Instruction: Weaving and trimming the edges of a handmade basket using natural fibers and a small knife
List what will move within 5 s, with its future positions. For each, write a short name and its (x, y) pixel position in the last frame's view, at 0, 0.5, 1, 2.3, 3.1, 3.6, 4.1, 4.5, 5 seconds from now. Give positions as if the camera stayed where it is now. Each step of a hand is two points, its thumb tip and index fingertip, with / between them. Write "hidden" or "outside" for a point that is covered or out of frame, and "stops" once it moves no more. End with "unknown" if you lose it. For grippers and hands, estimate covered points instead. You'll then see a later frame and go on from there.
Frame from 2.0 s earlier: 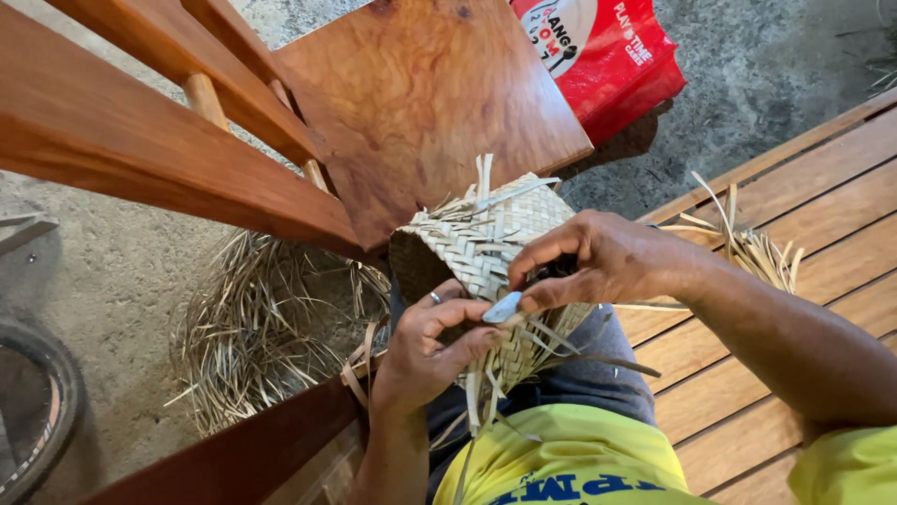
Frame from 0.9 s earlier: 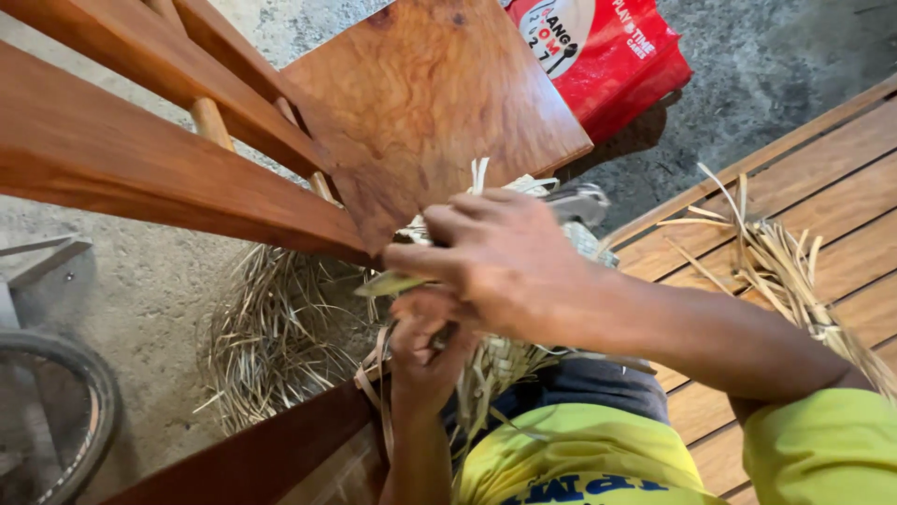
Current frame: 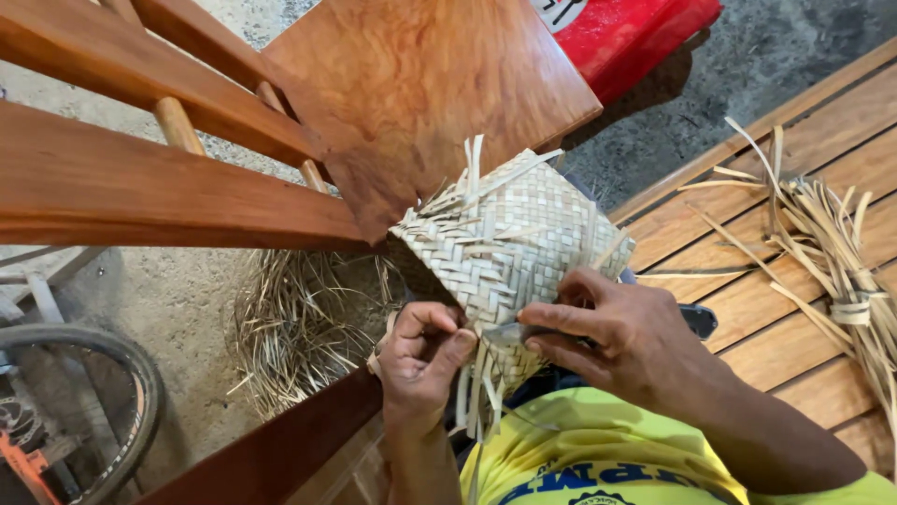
small knife with black handle: (524, 334) (519, 333) (516, 328) (513, 325) (507, 317) (505, 321) stops
left hand: (467, 334)/(451, 327) (465, 325)/(452, 327) (467, 329)/(452, 325) (466, 325)/(454, 313) (457, 323)/(447, 308) (460, 323)/(442, 305) (455, 322)/(443, 303) (445, 330)/(443, 326) (448, 330)/(445, 335)
right hand: (534, 344)/(520, 318) (532, 344)/(517, 317) (533, 340)/(516, 310) (523, 340)/(508, 307) (512, 331)/(503, 299) (511, 335)/(494, 306) (506, 331)/(492, 303) stops

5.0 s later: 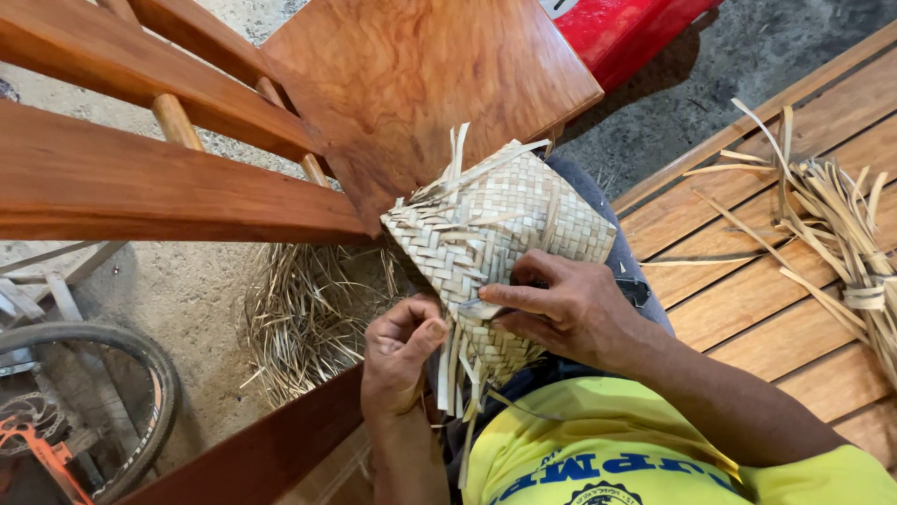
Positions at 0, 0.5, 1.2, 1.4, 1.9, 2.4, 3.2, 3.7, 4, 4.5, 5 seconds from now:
woven straw basket: (496, 245) (497, 247) (495, 246) (495, 245) (496, 244) (496, 245) (490, 250) (476, 252) (471, 253) (482, 260) (481, 258)
small knife with black handle: (492, 309) (491, 310) (488, 313) (489, 317) (492, 316) (517, 307) (525, 330) (506, 325) (495, 314) (544, 341) (536, 326)
left hand: (442, 322)/(439, 327) (440, 320)/(436, 319) (451, 306)/(435, 300) (453, 300)/(436, 297) (439, 308)/(432, 298) (431, 301)/(412, 272) (465, 285)/(465, 308) (473, 289)/(470, 317) (473, 292)/(473, 316) (481, 293)/(477, 322) (468, 303)/(464, 342)
right hand: (498, 322)/(482, 293) (497, 323)/(481, 294) (498, 324)/(476, 296) (497, 327)/(476, 299) (501, 325)/(475, 296) (504, 330)/(492, 287) (516, 302)/(478, 293) (520, 327)/(499, 310) (492, 326)/(492, 308) (528, 353)/(528, 337) (527, 345)/(514, 323)

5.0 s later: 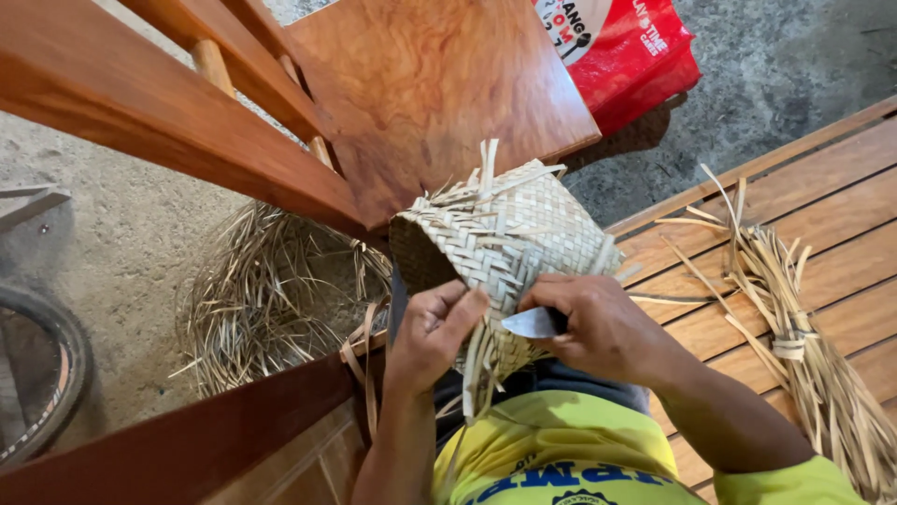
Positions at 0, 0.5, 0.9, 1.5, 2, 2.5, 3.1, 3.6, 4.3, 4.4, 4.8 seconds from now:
woven straw basket: (499, 252) (500, 255) (504, 255) (518, 245) (514, 253) (513, 254) (511, 248) stops
small knife with black handle: (540, 323) (531, 326) (536, 325) (539, 320) (533, 313) (526, 311) stops
left hand: (483, 291)/(473, 328) (484, 314)/(484, 318) (482, 304)/(482, 308) (483, 301)/(480, 284) (461, 296)/(451, 267) (460, 300)/(448, 270) (470, 301)/(452, 267) (476, 295)/(466, 264) (474, 310)/(477, 276) (478, 309)/(480, 280) (475, 300)/(460, 300)
right hand: (528, 341)/(519, 318) (523, 342)/(513, 325) (517, 332)/(523, 327) (508, 331)/(508, 318) (528, 320)/(524, 297) (524, 319)/(515, 296) (520, 322)/(509, 292) (515, 321)/(515, 299) (511, 323)/(525, 292) (510, 325)/(523, 294) (511, 314)/(518, 295)

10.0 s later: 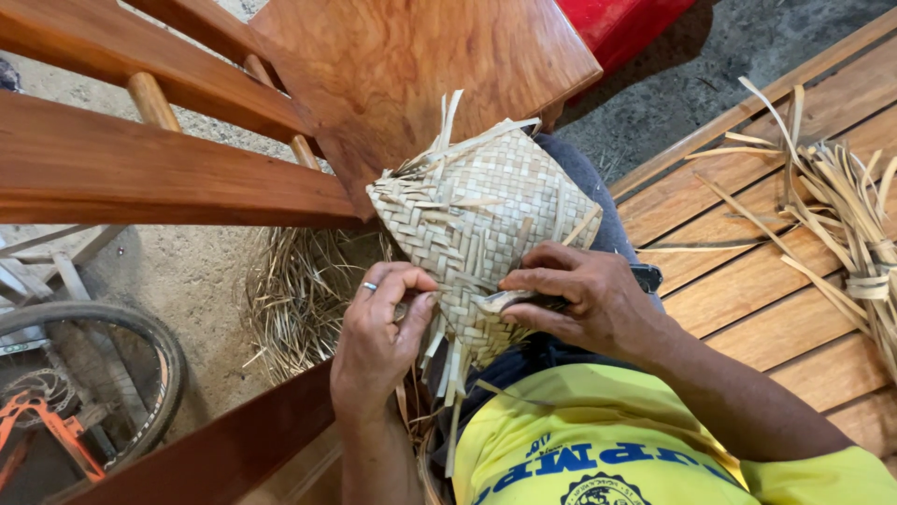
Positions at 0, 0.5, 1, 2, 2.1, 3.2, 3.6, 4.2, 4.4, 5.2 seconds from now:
woven straw basket: (484, 231) (484, 231) (484, 232) (508, 261) (509, 267) (493, 301) (518, 285) (528, 200) (511, 205) (491, 209)
small knife with black handle: (510, 299) (511, 296) (513, 298) (554, 343) (562, 353) (565, 381) (588, 394) (557, 301) (546, 292) (582, 231)
left hand: (433, 293)/(431, 286) (436, 293)/(433, 285) (443, 292)/(437, 283) (482, 337)/(474, 324) (484, 338)/(490, 337) (505, 354)/(500, 342) (497, 356)/(501, 338) (475, 255)/(481, 258) (467, 247)/(477, 246) (461, 241)/(472, 250)
right hand: (504, 309)/(503, 287) (507, 310)/(500, 286) (508, 309)/(503, 287) (552, 353)/(552, 328) (559, 361)/(559, 336) (563, 403)/(556, 364) (581, 419)/(578, 373) (546, 321)/(540, 288) (541, 312)/(527, 274) (579, 250)/(582, 216)

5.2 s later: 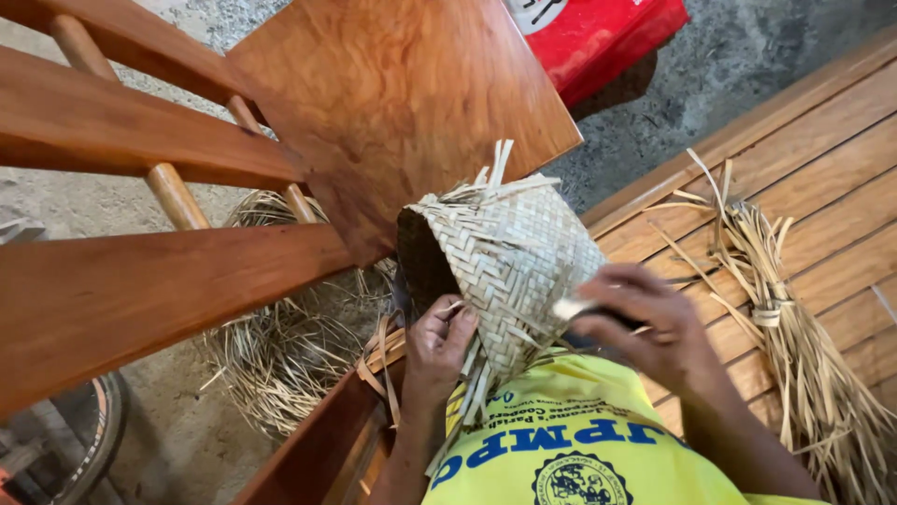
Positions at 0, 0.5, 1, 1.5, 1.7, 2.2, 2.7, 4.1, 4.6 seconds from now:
small knife with black handle: (580, 309) (522, 331) (522, 328) (522, 330) (530, 333) (529, 328) stops
left hand: (473, 307)/(481, 313) (482, 319)/(487, 309) (494, 307)/(489, 336) (478, 327)/(485, 331) (477, 331)/(479, 330) (484, 328)/(493, 336) (470, 340)/(461, 307) (470, 315)/(462, 318) (472, 314)/(465, 318)
right hand: (577, 324)/(580, 296) (527, 339)/(521, 321) (527, 336)/(518, 315) (522, 344)/(517, 314) (524, 344)/(517, 317) (514, 344)/(526, 314) (515, 336)/(519, 315) stops

